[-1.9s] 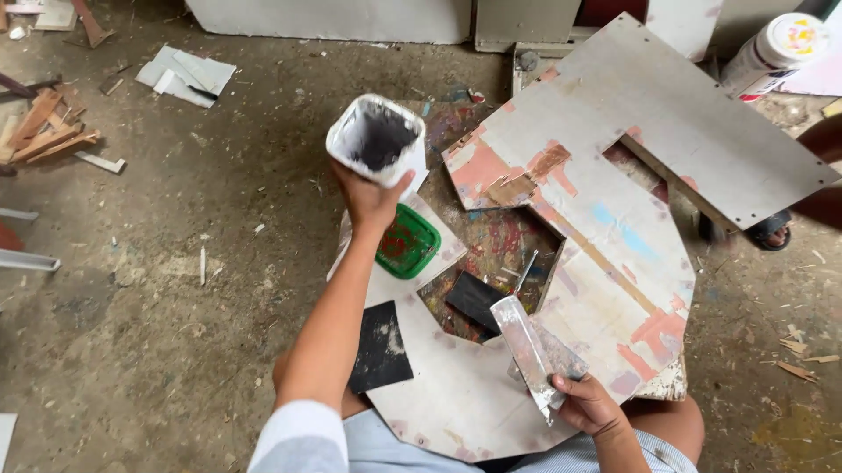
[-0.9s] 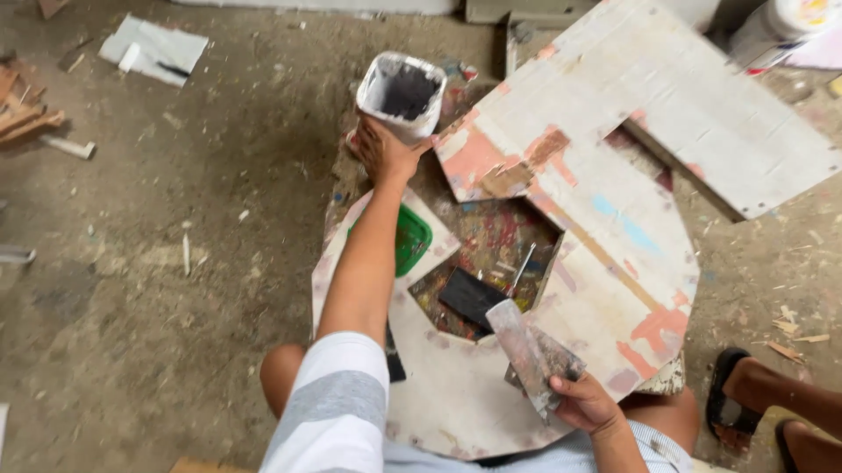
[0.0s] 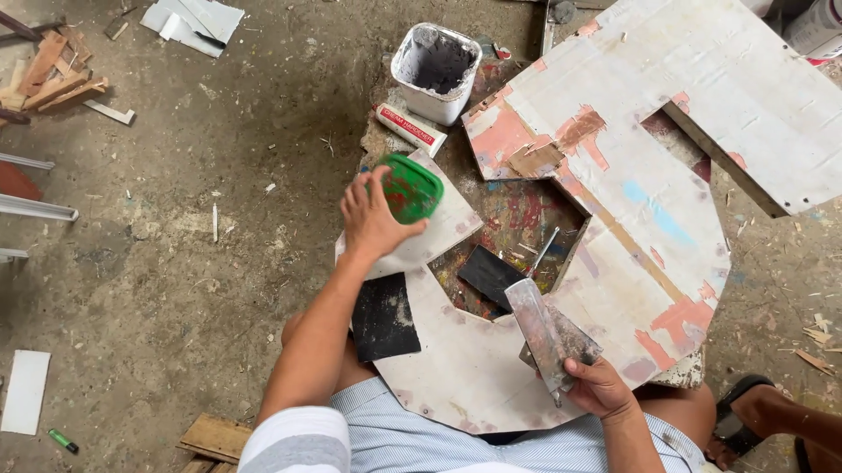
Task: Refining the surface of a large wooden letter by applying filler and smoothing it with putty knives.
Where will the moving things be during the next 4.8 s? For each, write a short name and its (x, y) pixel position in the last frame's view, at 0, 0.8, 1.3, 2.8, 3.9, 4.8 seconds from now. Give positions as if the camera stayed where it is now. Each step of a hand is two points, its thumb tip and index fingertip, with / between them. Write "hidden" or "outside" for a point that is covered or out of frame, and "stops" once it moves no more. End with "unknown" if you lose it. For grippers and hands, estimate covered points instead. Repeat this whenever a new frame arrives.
green plastic lid: (408, 189) (445, 57) stops
black sandpaper square: (384, 317) (384, 317) (389, 326) (554, 280) (526, 269) (526, 269)
narrow metal scraper with hook: (538, 336) (534, 341) (538, 337) (592, 333) (623, 314) (729, 338)
wide dark metal scraper: (574, 343) (571, 347) (574, 345) (639, 385) (758, 390) (789, 409)
left hand: (427, 225)/(388, 169) (469, 83)/(416, 19) (396, 329)/(373, 265) (546, 284)/(547, 277) (617, 296)/(619, 294) (753, 325)/(702, 342)
right hand: (566, 363)/(547, 349) (566, 366)/(546, 341) (568, 365)/(549, 336) (615, 383)/(625, 356) (775, 408)/(769, 387) (746, 416)/(805, 378)

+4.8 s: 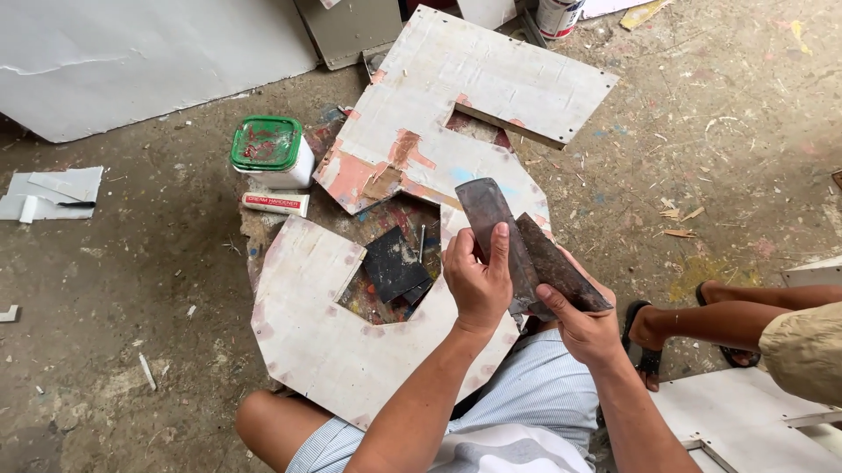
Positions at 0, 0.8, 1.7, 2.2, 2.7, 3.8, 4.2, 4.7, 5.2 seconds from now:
narrow metal scraper with hook: (499, 242) (478, 244) (471, 247) (451, 249) (455, 250) (443, 250) (453, 255) (479, 252) (445, 240)
wide dark metal scraper: (559, 268) (544, 282) (537, 287) (533, 284) (530, 290) (530, 284) (533, 291) (531, 302) (525, 266)
left hand: (502, 227)/(490, 253) (484, 232)/(472, 257) (475, 239)/(464, 261) (449, 233)/(444, 260) (461, 239)/(449, 264) (448, 237)/(438, 260) (459, 242)/(444, 260) (489, 240)/(465, 258) (445, 230)/(438, 247)
right hand: (541, 286)/(558, 244) (506, 304)/(514, 262) (507, 305)/(508, 280) (517, 297)/(512, 267) (514, 300)/(503, 271) (524, 298)/(509, 266) (528, 297)/(509, 269) (530, 312)/(505, 290) (532, 284)/(527, 253)

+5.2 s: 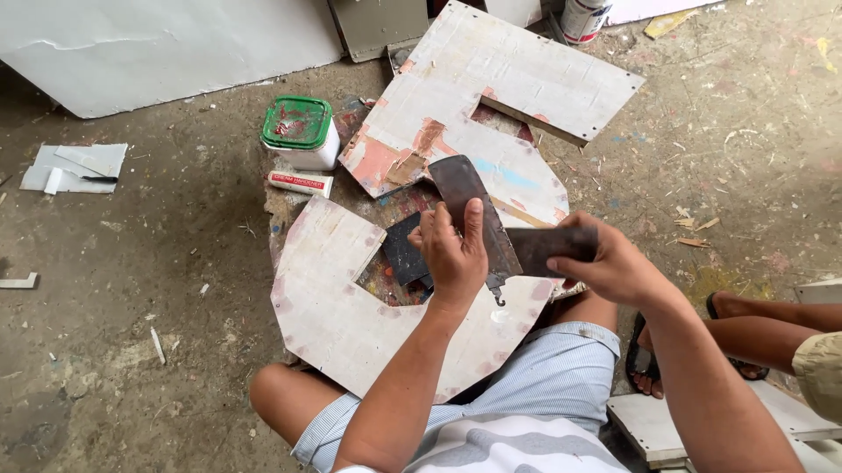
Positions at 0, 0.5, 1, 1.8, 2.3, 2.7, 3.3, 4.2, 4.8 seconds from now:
narrow metal scraper with hook: (474, 218) (469, 219) (454, 217) (444, 225) (453, 226) (454, 226) (453, 225) (519, 266) (543, 273)
wide dark metal scraper: (550, 250) (536, 245) (518, 283) (526, 269) (533, 262) (567, 230) (575, 213) (612, 228) (566, 256)
left hand: (476, 207)/(466, 226) (466, 199)/(466, 218) (455, 200)/(456, 218) (440, 202)/(461, 218) (448, 207)/(458, 231) (443, 204)/(460, 223) (436, 206)/(449, 229) (510, 236)/(517, 262) (542, 234)/(546, 260)
right hand: (556, 267)/(552, 238) (539, 240)/(541, 204) (512, 279)/(501, 256) (515, 269)/(501, 237) (533, 259)/(511, 223) (601, 227)/(593, 182) (620, 228)/(595, 196) (615, 197)/(579, 178) (572, 207)/(529, 192)

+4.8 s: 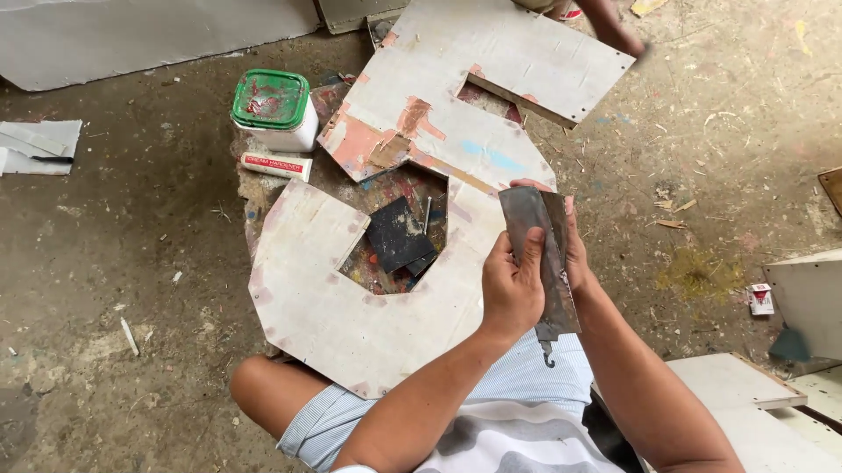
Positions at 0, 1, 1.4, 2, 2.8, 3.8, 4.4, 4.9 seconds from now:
narrow metal scraper with hook: (537, 263) (531, 253) (507, 249) (546, 294) (506, 276) (440, 228) (456, 216) (441, 208)
wide dark metal scraper: (558, 243) (556, 256) (559, 297) (580, 226) (553, 212) (518, 279) (544, 294) (535, 258)
left hand: (537, 222)/(539, 249) (534, 220)/(537, 252) (534, 213)/(523, 242) (561, 265)/(546, 291) (499, 234)/(507, 264) (428, 200)/(439, 222) (458, 200)/(468, 206) (424, 212)/(414, 201)
right hand: (566, 192)/(521, 176) (563, 237)/(513, 210) (558, 261)/(514, 288) (588, 183)/(538, 161) (579, 185)/(577, 191) (526, 268)/(524, 247) (521, 254)/(522, 228) (548, 244)/(548, 252)

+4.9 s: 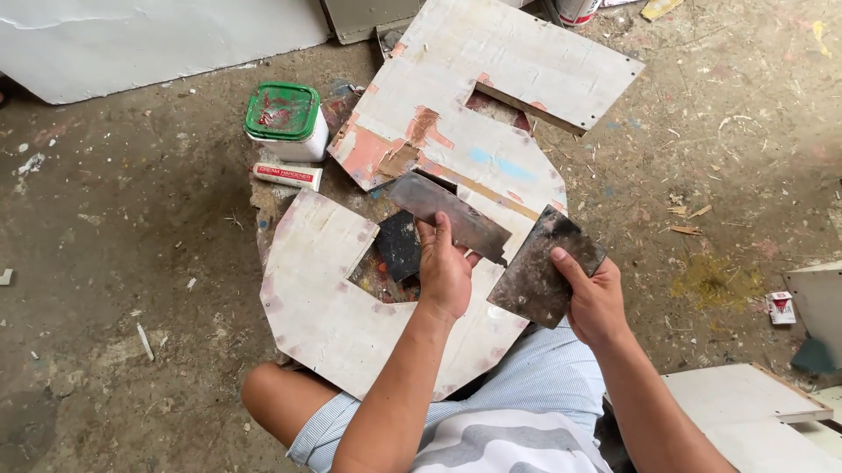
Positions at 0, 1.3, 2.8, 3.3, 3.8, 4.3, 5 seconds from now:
narrow metal scraper with hook: (450, 217) (478, 284) (481, 272) (465, 291) (464, 280) (460, 271) (448, 250)
wide dark metal scraper: (545, 267) (590, 232) (496, 330) (519, 311) (552, 262) (548, 304) (551, 306)
left hand: (434, 221)/(424, 210) (489, 262)/(500, 269) (490, 256)/(501, 283) (477, 254)/(476, 283) (471, 256)/(460, 285) (464, 247)/(462, 278) (439, 230)/(444, 258)
right hand: (558, 253)/(559, 261) (606, 205)/(607, 211) (473, 307)/(485, 307) (499, 297)/(504, 297) (543, 251)/(541, 246) (539, 309)/(535, 300) (545, 288)/(538, 299)

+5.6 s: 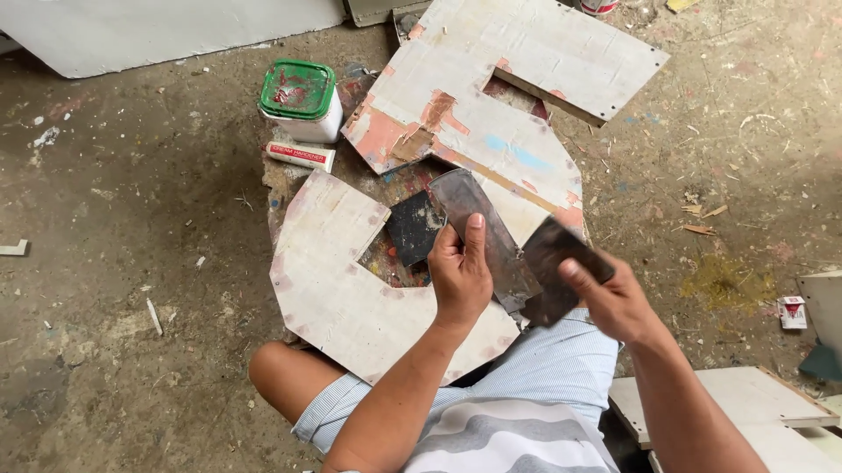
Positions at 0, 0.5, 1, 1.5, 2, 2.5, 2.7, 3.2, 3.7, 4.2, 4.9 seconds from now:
narrow metal scraper with hook: (484, 238) (476, 238) (502, 246) (513, 257) (452, 220) (569, 279) (603, 260) (646, 244) (619, 193) (589, 201) hidden
wide dark metal scraper: (560, 271) (609, 309) (566, 320) (758, 326) (631, 375) (634, 365) (652, 358) (673, 356) (611, 252) (599, 259) hidden
large wooden numeral five: (491, 166) (491, 166) (491, 166) (491, 166) (491, 166) (491, 166) (491, 166) (491, 166) (491, 166) (487, 167) (525, 129)
left hand: (475, 222)/(484, 244) (467, 224)/(477, 247) (499, 230)/(499, 249) (506, 245)/(515, 255) (444, 214)/(453, 248) (566, 295)/(566, 290) (463, 259)/(452, 241) (417, 252)/(399, 233) (337, 338)/(305, 340) (311, 335)/(299, 342) (287, 265)/(282, 233)
right hand: (557, 275)/(553, 280) (620, 239)/(586, 298) (536, 252)/(536, 253) (789, 245)/(769, 266) (576, 318)/(582, 340) (593, 300)/(576, 304) (622, 288)/(612, 297) (642, 288)/(636, 285) (611, 207)/(609, 211) (589, 206)/(586, 209) (599, 278)/(589, 271)

